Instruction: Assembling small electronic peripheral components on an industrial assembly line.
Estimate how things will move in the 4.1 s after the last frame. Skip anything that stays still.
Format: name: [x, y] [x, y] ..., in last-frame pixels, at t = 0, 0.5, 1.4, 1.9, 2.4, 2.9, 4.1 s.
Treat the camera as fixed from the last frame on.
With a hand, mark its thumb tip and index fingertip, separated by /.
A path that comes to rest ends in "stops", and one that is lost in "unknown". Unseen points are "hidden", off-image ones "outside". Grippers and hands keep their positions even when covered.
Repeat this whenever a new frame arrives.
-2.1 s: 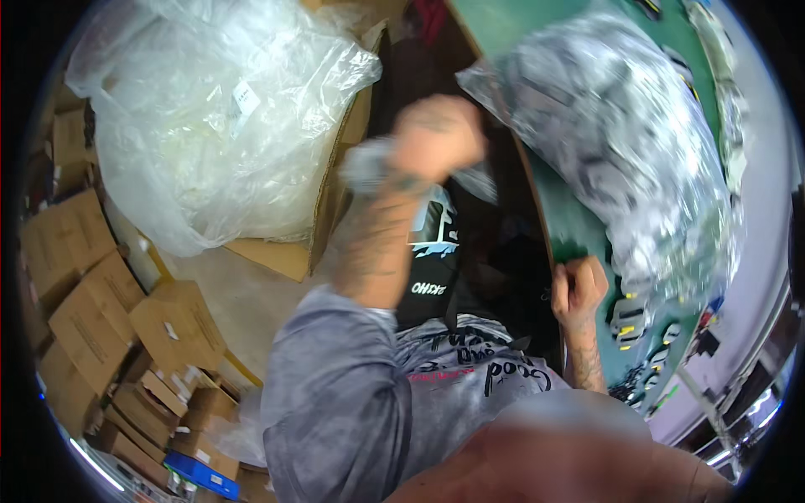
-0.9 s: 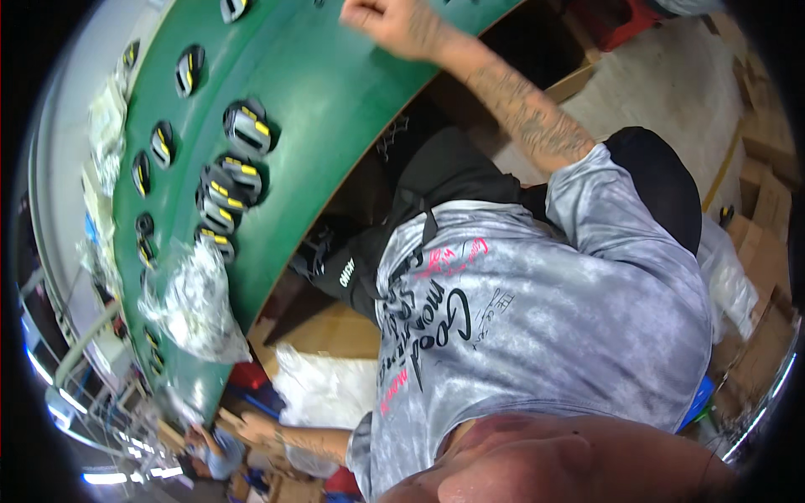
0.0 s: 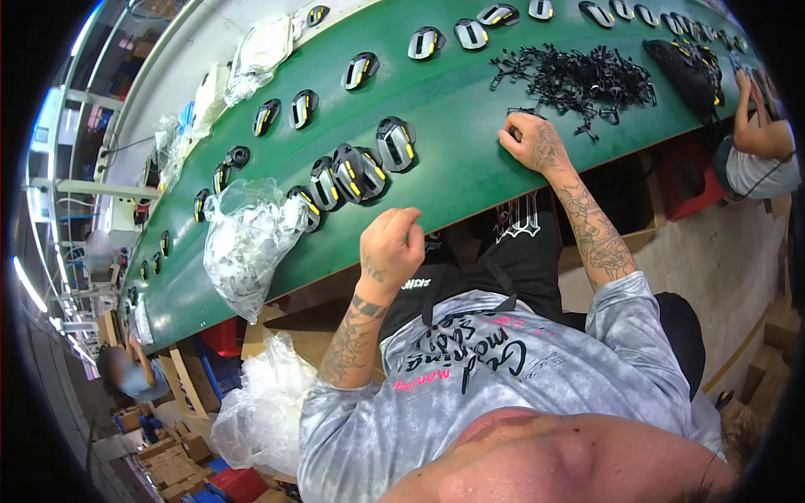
grey and black mouse shell: [303, 108] [303, 108] [300, 113] [413, 167] [461, 149] [463, 145] [465, 152]
small black plastic insert: hidden hidden hidden hidden [533, 122] [472, 153] [479, 157]
left hand: [407, 221]/[411, 212] [323, 168]/[324, 159] [309, 118]/[288, 134] [413, 200]/[385, 157] [455, 169]/[444, 145] [464, 172]/[455, 141] [458, 166]/[459, 146]
right hand: [503, 133]/[513, 132] [502, 137]/[514, 137] [510, 146]/[521, 147] [576, 110]/[578, 106] [542, 126]/[536, 114] [473, 160]/[478, 160] [486, 160]/[485, 128]

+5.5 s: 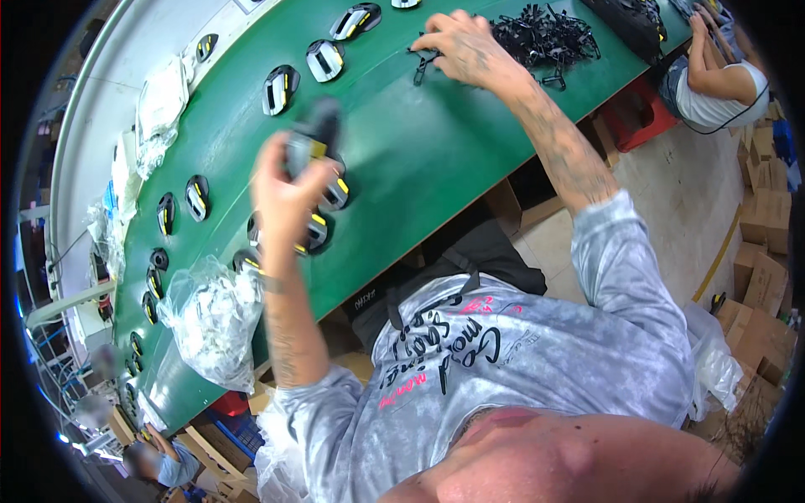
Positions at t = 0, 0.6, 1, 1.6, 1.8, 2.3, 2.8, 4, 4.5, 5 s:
grey and black mouse shell: [311, 138] [395, 178] [385, 187] [386, 184] [384, 188] [390, 190] [398, 201] hidden [205, 219] [205, 219]
grey and black mouse shell: [279, 89] [279, 89] [279, 89] [279, 89] [279, 89] [279, 89] [279, 89] [251, 104] [415, 185] [396, 186]
small black plastic insert: [423, 60] [426, 159] [401, 177] [413, 170] [411, 172] [413, 173] hidden hidden hidden hidden
left hand: [326, 162]/[297, 135] [398, 189]/[380, 154] [398, 193]/[385, 153] [392, 180]/[389, 154] [391, 181]/[389, 155] [388, 183]/[384, 156] [423, 201]/[395, 160] [277, 122]/[244, 108] [425, 192]/[401, 154] [405, 188]/[385, 154]
right hand: [441, 58]/[424, 51] [421, 161]/[424, 156] [400, 182]/[399, 150] [403, 179]/[408, 139] [401, 178]/[405, 137] [421, 174]/[411, 132] [417, 162]/[413, 140] [459, 143]/[456, 140] [407, 46]/[408, 35] [410, 69]/[410, 61]

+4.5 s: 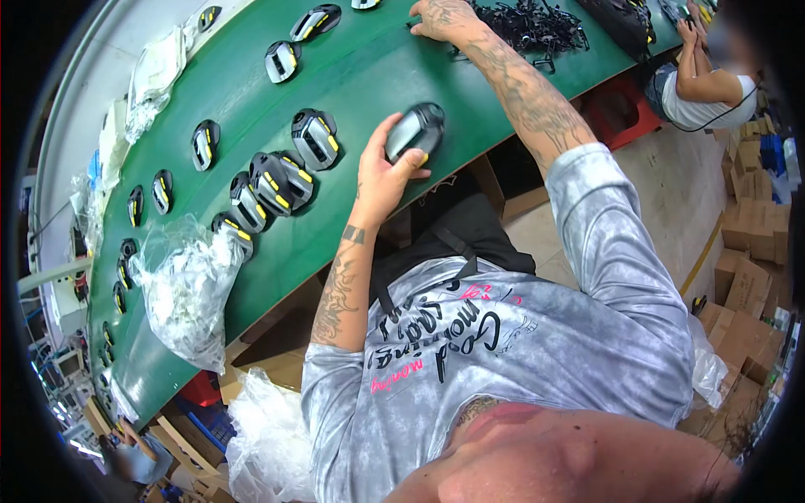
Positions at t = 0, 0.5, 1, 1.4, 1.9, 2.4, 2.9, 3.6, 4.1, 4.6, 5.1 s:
grey and black mouse shell: [415, 133] [395, 137] [386, 132] [392, 131] [397, 137] [403, 147] [302, 138] [211, 140] stops
grey and black mouse shell: [282, 60] [282, 60] [282, 60] [282, 60] [282, 60] [282, 60] [282, 60] [425, 155] [409, 132] [397, 127] [391, 130]
small black plastic insert: [413, 24] [422, 28] [402, 123] [409, 131] [414, 132] hidden hidden hidden hidden hidden hidden
small black plastic insert: hidden hidden hidden hidden hidden hidden hidden [521, 71] [413, 123] stops
left hand: [420, 153]/[398, 117] [400, 149]/[382, 118] [396, 148]/[384, 115] [390, 141]/[382, 119] [392, 142]/[389, 119] [408, 160]/[377, 123] [252, 76]/[219, 91] [420, 176]/[405, 139] [402, 151]/[394, 120] [395, 147]/[386, 117] [380, 140]/[380, 121]
right hand: [413, 22]/[415, 13] [416, 36]/[416, 31] [412, 120]/[409, 102] [410, 129]/[422, 97] [426, 133]/[420, 98] [431, 108]/[423, 95] [444, 115]/[443, 114] [519, 73]/[521, 69] [424, 116]/[425, 117] [408, 124]/[423, 118] [391, 137]/[405, 94]

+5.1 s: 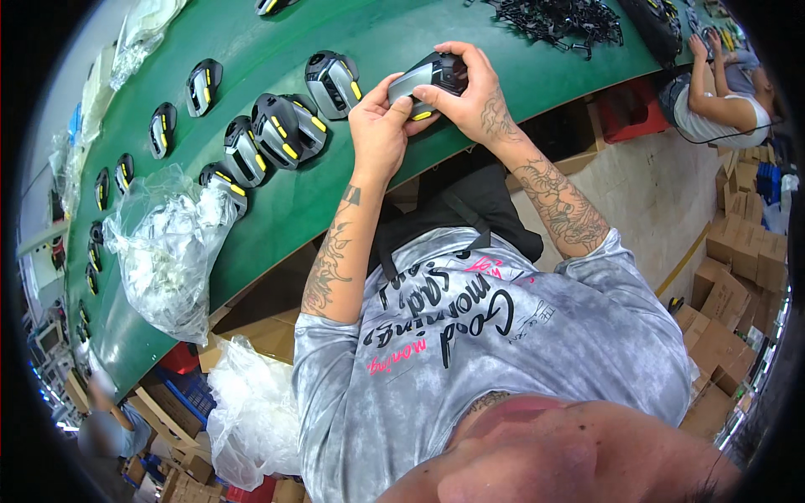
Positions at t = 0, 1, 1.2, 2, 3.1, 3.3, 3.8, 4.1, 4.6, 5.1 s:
grey and black mouse shell: [428, 84] [342, 6] [213, 43] [201, 70] stops
grey and black mouse shell: [273, 4] [273, 4] [273, 4] [396, 105] [424, 85] [424, 83] [425, 83] [424, 84] [428, 87] [430, 99]
small black plastic insert: hidden hidden hidden hidden [420, 83] [423, 81] [431, 86] [433, 87] [440, 83] hidden
left hand: [407, 94]/[407, 74] [350, 34]/[303, 11] [231, 29]/[188, 52] [420, 130]/[382, 91] [409, 94]/[407, 66] [413, 99]/[409, 66] [415, 100]/[405, 67] [411, 98]/[405, 70] [406, 101]/[404, 71] [427, 125]/[404, 79]
right hand: [421, 92]/[441, 50] [502, 49]/[492, 39] [488, 57]/[486, 58] outside [438, 95]/[429, 75] [441, 78]/[442, 66] [444, 76]/[445, 44] [429, 98]/[443, 44] [420, 102]/[438, 55] [426, 91]/[434, 72]

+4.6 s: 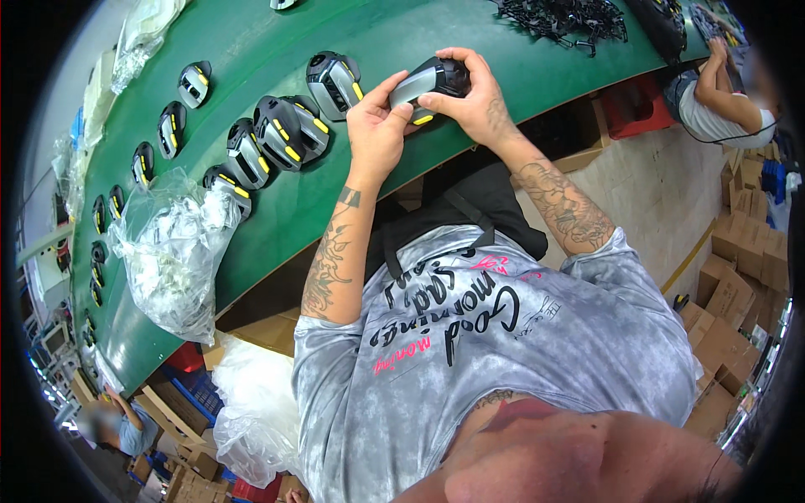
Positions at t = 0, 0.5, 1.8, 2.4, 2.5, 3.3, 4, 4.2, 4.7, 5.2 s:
grey and black mouse shell: [429, 88] [438, 99] [209, 64] stops
grey and black mouse shell: [284, 3] [284, 3] [432, 84] [433, 76] [432, 75] [433, 76] [438, 73] [435, 73] [429, 68] [408, 70]
small black plastic insert: hidden hidden [563, 38] [434, 73] [433, 70] [446, 75] [446, 73] [443, 74] hidden hidden
left hand: [408, 101]/[405, 71] [429, 125]/[406, 79] [423, 114]/[402, 63] [423, 98]/[409, 55] [423, 98]/[409, 55] [424, 85]/[416, 60] [409, 77]/[415, 60] [411, 79]/[417, 64] [423, 92]/[424, 71] [412, 89]/[414, 66]
right hand: [421, 102]/[440, 54] [428, 91]/[436, 72] [562, 34]/[575, 43] [448, 79]/[448, 78] [451, 69]/[454, 69] [435, 81]/[450, 49] [449, 83]/[454, 42] [446, 89]/[456, 42] [445, 78]/[458, 59] [428, 87]/[439, 58]

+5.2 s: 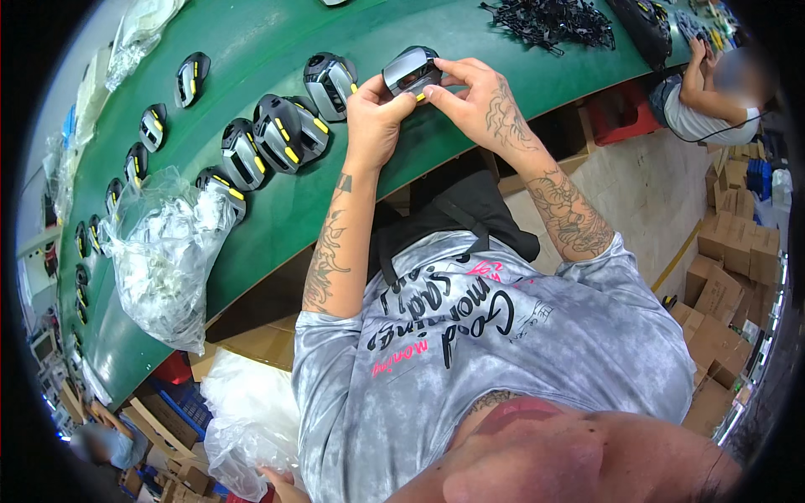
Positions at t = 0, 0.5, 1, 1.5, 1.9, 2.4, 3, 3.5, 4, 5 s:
left hand: [412, 93]/[413, 71] [425, 104]/[427, 76] [429, 109]/[431, 92] [428, 107]/[425, 96] [410, 95]/[406, 85] [416, 98]/[417, 82] [413, 110]/[414, 102] [410, 107]/[409, 99] [415, 108]/[421, 96] [415, 113]/[404, 105]
right hand: [428, 90]/[437, 64] [419, 107]/[436, 68] [429, 101]/[437, 74] [429, 89]/[418, 61] [429, 90]/[417, 59] [426, 90]/[410, 71] [421, 91]/[410, 83] [421, 86]/[407, 71] [421, 93]/[407, 71] [413, 86]/[398, 77]

